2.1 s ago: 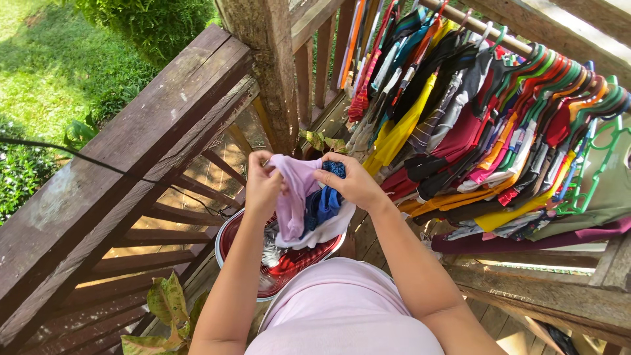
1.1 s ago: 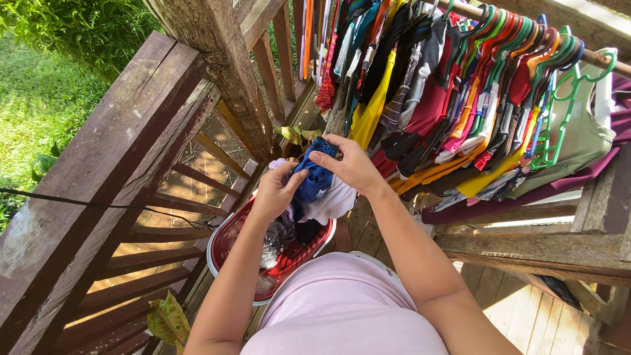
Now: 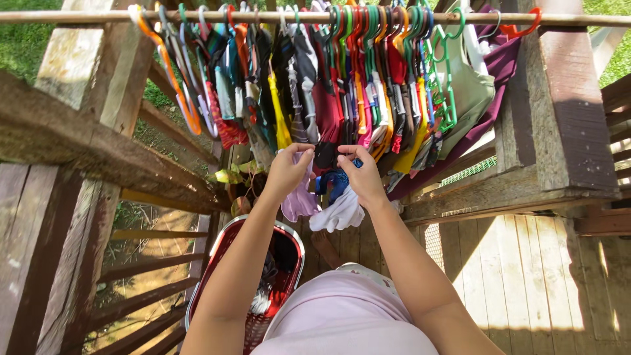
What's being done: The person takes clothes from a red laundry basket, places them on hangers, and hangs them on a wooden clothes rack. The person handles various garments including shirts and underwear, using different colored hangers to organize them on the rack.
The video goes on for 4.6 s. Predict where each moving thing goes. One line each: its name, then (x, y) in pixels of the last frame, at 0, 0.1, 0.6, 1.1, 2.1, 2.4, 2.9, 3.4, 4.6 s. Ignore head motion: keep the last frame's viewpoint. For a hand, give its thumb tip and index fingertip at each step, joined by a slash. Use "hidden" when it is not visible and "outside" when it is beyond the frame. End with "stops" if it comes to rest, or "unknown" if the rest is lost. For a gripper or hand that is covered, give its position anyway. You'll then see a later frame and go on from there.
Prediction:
lilac underwear: (298, 199) (306, 185) (324, 153) (296, 151) (264, 141) (276, 151) (293, 163) (333, 156) (301, 154)
blue underwear: (335, 183) (340, 173) (340, 146) (312, 143) (330, 134) (321, 152) (314, 141) (352, 150) hidden
white underwear: (338, 212) (347, 200) (352, 166) (327, 160) (328, 166) (329, 167) (315, 162) (362, 169) (338, 148)
bunch of colorful clothes on hangers: (335, 94) (335, 94) (345, 77) (319, 74) (310, 78) (315, 82) (313, 76) (333, 82) (317, 85)
left hand: (312, 152)/(313, 150) (322, 137)/(321, 136) (337, 100)/(332, 103) (306, 104)/(301, 110) (260, 104)/(261, 110) (273, 114)/(278, 116) (307, 122)/(309, 121) (350, 98)/(336, 103) (295, 125)/(288, 113)
right hand: (339, 158)/(338, 149) (346, 149)/(347, 140) (346, 118)/(353, 106) (310, 120)/(314, 94) (338, 118)/(348, 98) (328, 117)/(341, 99) (322, 118)/(336, 91) (362, 120)/(361, 102) (339, 96)/(352, 92)

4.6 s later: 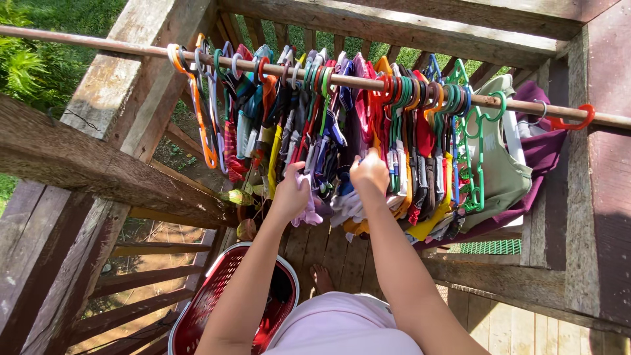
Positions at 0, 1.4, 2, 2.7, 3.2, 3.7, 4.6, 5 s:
lilac underwear: (308, 209) (314, 220) (348, 120) stops
blue underwear: hidden (321, 285) (337, 287) (343, 205) (346, 196) (327, 237) (307, 235) (297, 254)
white underwear: (347, 207) (337, 308) (351, 320) (358, 226) (354, 217) (350, 256) (341, 298) (341, 281)
left hand: (307, 181)/(303, 166) (332, 219)/(341, 176) (329, 190)/(341, 171) (333, 153)/(339, 161) (336, 193)/(340, 180) (325, 232)/(321, 223) (281, 223)/(288, 224) (282, 230)/(291, 228)
right hand: (357, 157)/(370, 153) (329, 261)/(342, 258) (353, 252)/(362, 252) (350, 167)/(358, 176) (353, 167)/(367, 168) (348, 189)/(354, 196) (339, 235)/(336, 232) (335, 243)/(334, 230)

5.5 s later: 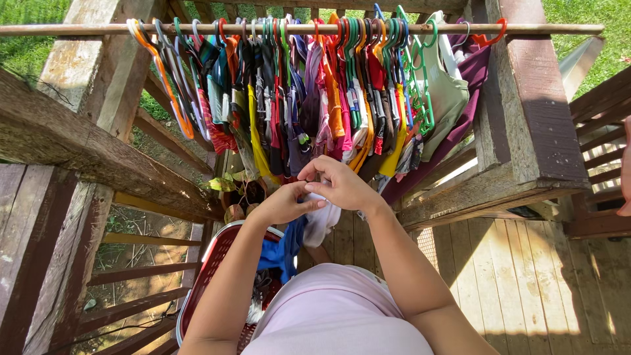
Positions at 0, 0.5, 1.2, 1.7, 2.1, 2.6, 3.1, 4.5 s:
blue underwear: (282, 248) (309, 214) (309, 223) (305, 196) (303, 184) (293, 172) (297, 174) (310, 180)
white underwear: (320, 217) (320, 184) (337, 209) (329, 170) (317, 162) (313, 149) (310, 144) (327, 149)
orange garment on red hanger: (332, 94) (332, 94) (332, 94) (332, 94) (329, 85) (320, 64) (325, 94) (313, 129)
left hand: (322, 204)/(320, 195) (315, 182)/(313, 182) (327, 186)/(326, 188) (324, 164)/(320, 166) (320, 143)/(321, 147) (313, 136)/(314, 143) (308, 134)/(308, 127) (319, 162)/(312, 144)
right hand: (309, 187)/(305, 178) (334, 188)/(331, 188) (342, 179)/(351, 184) (335, 147)/(338, 150) (333, 106)/(335, 101) (319, 94)/(321, 66) (327, 63)/(325, 65) (321, 158)/(315, 136)

